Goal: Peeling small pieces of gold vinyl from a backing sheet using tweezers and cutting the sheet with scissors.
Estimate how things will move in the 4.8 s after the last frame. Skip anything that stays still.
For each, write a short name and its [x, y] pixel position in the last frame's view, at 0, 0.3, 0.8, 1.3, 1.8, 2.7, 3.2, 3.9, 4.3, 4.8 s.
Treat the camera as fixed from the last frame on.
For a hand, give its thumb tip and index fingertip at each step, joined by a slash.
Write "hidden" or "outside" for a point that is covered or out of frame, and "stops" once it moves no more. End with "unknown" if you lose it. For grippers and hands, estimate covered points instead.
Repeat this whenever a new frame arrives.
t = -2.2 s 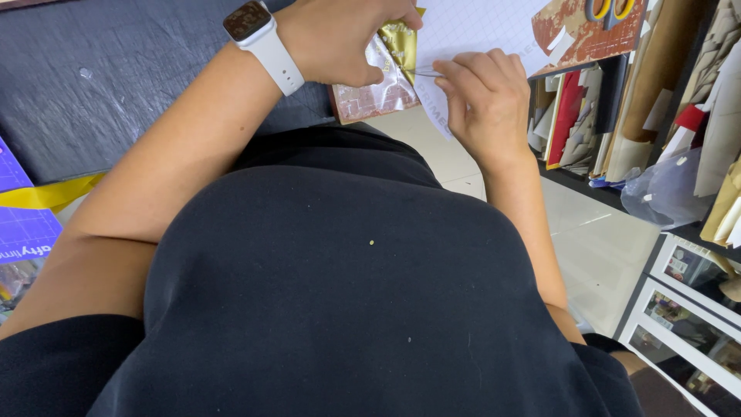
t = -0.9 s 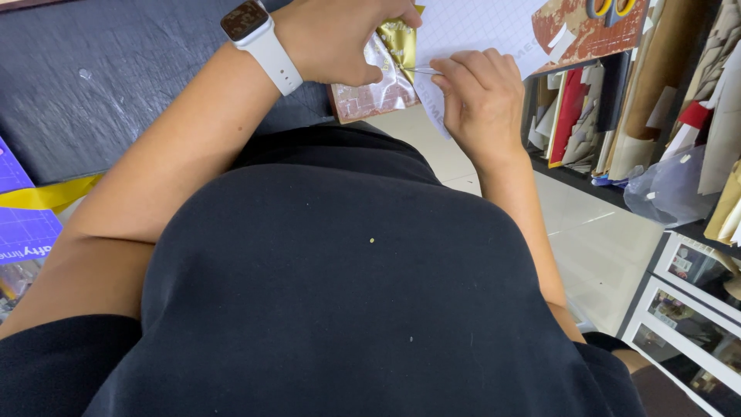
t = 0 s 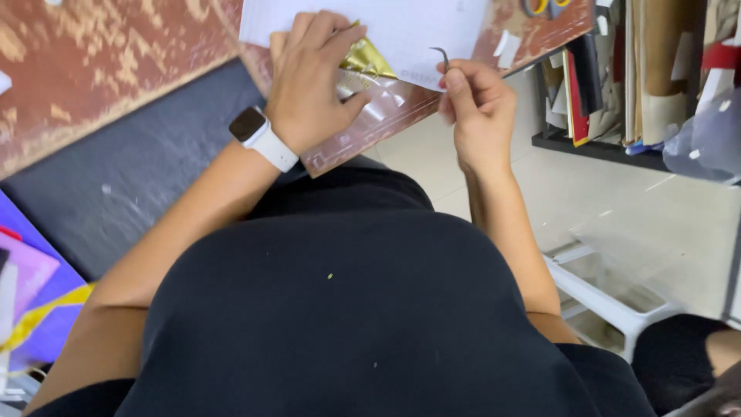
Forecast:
red curved tweezers: [446, 72] [444, 97] [432, 83] [438, 70] [442, 79] [420, 71] stops
gold vinyl piece: [367, 59] [380, 43] [378, 46] [372, 65] [381, 46] stops
left hand: [373, 100]/[365, 33] [385, 84]/[377, 19] [382, 77]/[375, 24] [394, 81]/[393, 35] [396, 48]/[389, 53] stops
right hand: [450, 73]/[441, 74] [449, 78]/[432, 82] [427, 83]/[424, 71] [439, 70]/[433, 60] [445, 80]/[443, 71] [426, 77]/[424, 70] stops

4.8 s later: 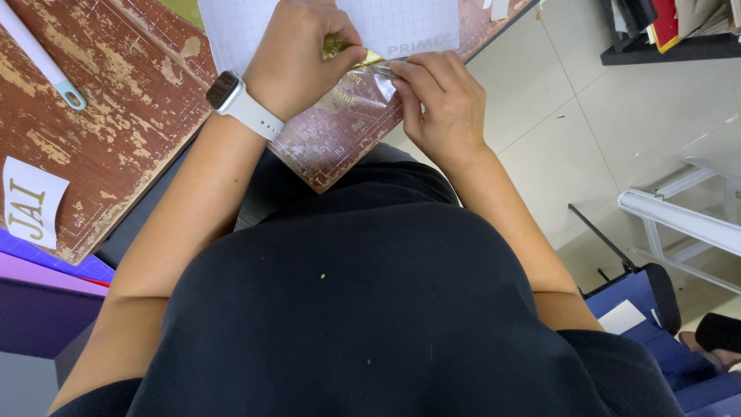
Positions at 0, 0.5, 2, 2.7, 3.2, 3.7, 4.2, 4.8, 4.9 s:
red curved tweezers: [388, 70] [388, 70] [385, 71] [418, 64] [395, 69] stops
right hand: [400, 72]/[395, 65] [400, 70]/[395, 64] [402, 70]/[393, 65] [422, 66]/[413, 61] [401, 69]/[395, 62] stops

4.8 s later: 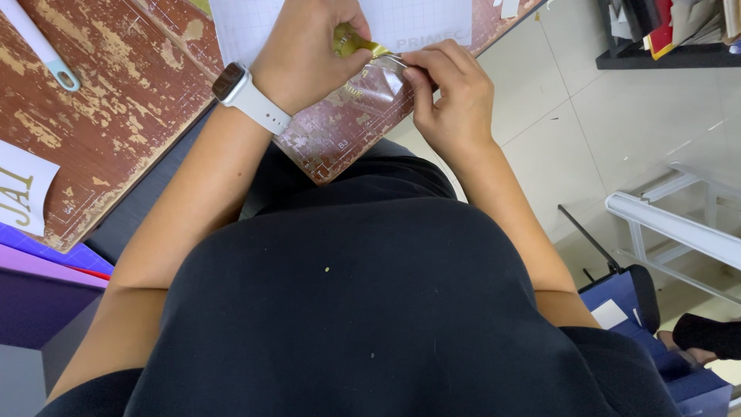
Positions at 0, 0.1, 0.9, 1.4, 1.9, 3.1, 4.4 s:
red curved tweezers: [402, 63] [401, 62] [401, 61] [399, 60] [401, 59] [400, 62] outside
left hand: [370, 48]/[364, 44] [368, 49]/[364, 43] [369, 49]/[364, 43] [368, 49]/[363, 43] [370, 48]/[362, 43] [369, 50]/[361, 45] [341, 37]/[347, 29]
right hand: [411, 65]/[404, 58] [410, 64]/[404, 57] [410, 65]/[404, 56] [408, 64]/[402, 59] [410, 62]/[402, 59] [412, 63]/[401, 56] outside

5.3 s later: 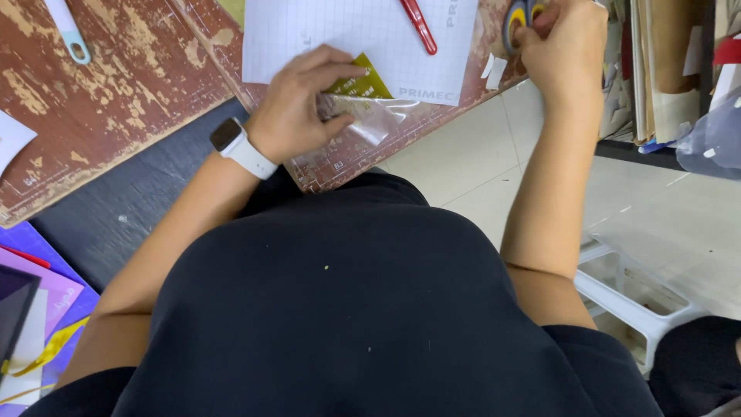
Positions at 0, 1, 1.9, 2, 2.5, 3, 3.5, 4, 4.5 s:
grey and yellow scissors: [523, 19] [430, 103] [405, 85] [402, 87] [404, 93] [411, 93] [410, 99] [393, 102] [395, 99]
gold vinyl piece: [361, 80] [347, 83] [343, 72] [341, 74] [338, 75] [336, 73] [336, 71] [335, 74] [335, 68]
left hand: [355, 120]/[364, 73] [345, 119]/[357, 74] [337, 118]/[350, 66] [337, 118]/[349, 66] [339, 118]/[348, 62] [334, 114]/[347, 61] [333, 115]/[348, 59] stops
right hand: [525, 31]/[538, 36] [454, 148]/[458, 93] [435, 120]/[437, 67] [434, 122]/[437, 71] [443, 118]/[431, 80] [448, 115]/[437, 85] [444, 123]/[434, 100] [424, 133]/[423, 101] [426, 126]/[437, 103]

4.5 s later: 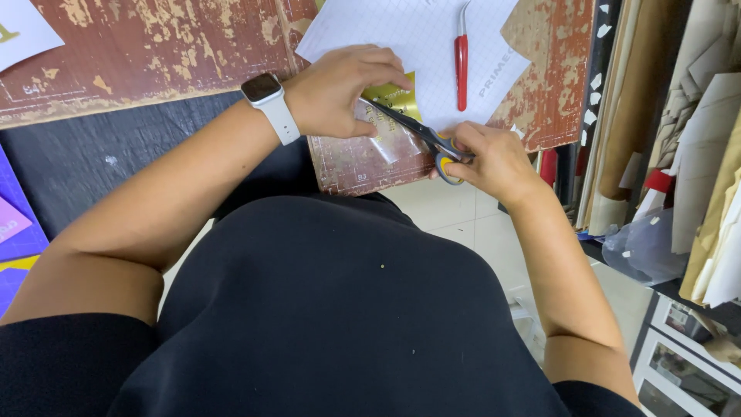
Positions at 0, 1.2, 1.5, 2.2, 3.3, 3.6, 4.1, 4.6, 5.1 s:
grey and yellow scissors: [427, 137] [416, 129] [420, 137] [536, 74] [532, 79] stops
gold vinyl piece: [396, 95] [404, 87] [420, 74] [421, 61] [444, 156] [502, 187] [528, 173] [525, 166] [508, 152]
left hand: [374, 132]/[410, 89] [379, 136]/[417, 85] [387, 140]/[424, 67] [392, 86]/[411, 21] [408, 150]/[433, 125] [413, 164]/[415, 167] [411, 167]/[408, 148] [410, 162]/[406, 143] [411, 159]/[407, 146]
right hand: [446, 169]/[463, 153] [435, 160]/[436, 133] [441, 160]/[448, 145] [530, 108]/[543, 84] [457, 151]/[460, 151] [514, 181]/[519, 177] [538, 171]/[538, 158] [533, 160]/[534, 153] [529, 144]/[530, 146]

